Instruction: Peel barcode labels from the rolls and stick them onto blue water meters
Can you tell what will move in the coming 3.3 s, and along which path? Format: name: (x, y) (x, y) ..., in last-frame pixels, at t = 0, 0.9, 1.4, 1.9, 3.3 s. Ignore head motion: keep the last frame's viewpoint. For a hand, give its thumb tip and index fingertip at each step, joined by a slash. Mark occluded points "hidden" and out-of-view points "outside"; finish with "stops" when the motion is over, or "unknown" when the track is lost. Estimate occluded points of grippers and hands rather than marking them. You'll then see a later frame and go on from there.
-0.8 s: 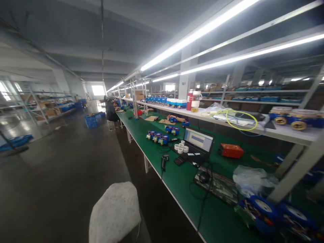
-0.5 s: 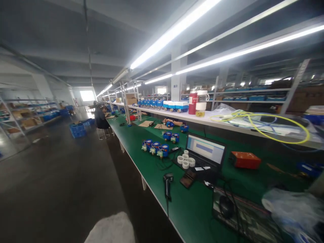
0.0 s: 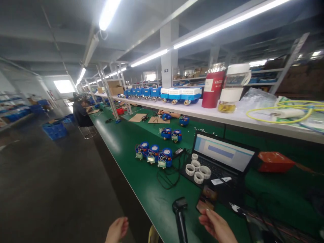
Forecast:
blue water meter with exposed wiring: (153, 154) (154, 151) (152, 155) (149, 159) (197, 187)
blue water meter with exposed wiring: (165, 158) (166, 155) (163, 162) (166, 162) (262, 227)
left hand: (128, 213)/(127, 219) (150, 156)/(151, 159) unknown
right hand: (204, 206)/(200, 211) (171, 153)/(173, 158) (166, 159)/(167, 164) (169, 160)/(167, 163) (276, 240)/(268, 235)

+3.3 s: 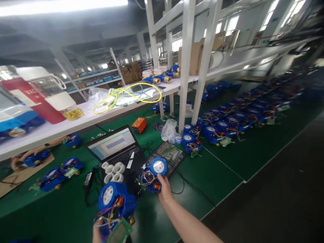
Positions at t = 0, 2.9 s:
blue water meter with exposed wiring: (114, 209) outside
blue water meter with exposed wiring: (153, 175) outside
left hand: (104, 212)/(117, 205) outside
right hand: (158, 174)/(159, 173) outside

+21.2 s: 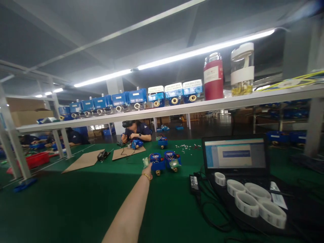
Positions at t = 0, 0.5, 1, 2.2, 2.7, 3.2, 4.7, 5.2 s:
blue water meter with green circuit board: (157, 163) (154, 187) outside outside outside outside hidden hidden

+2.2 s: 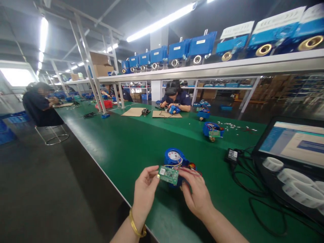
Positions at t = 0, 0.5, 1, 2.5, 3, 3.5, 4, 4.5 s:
blue water meter with green circuit board: (177, 167) (176, 166) (179, 166) hidden hidden (152, 149) stops
roll of white barcode labels: outside outside outside outside outside (249, 186) (212, 186) (211, 184)
left hand: (161, 176)/(158, 169) (161, 179)/(158, 171) (171, 187)/(166, 172) unknown
right hand: (186, 182)/(179, 173) (188, 181)/(182, 178) (193, 175)/(190, 176) (202, 156)/(200, 150) outside (263, 196)/(253, 187) (219, 192)/(215, 188) (224, 192)/(221, 193)

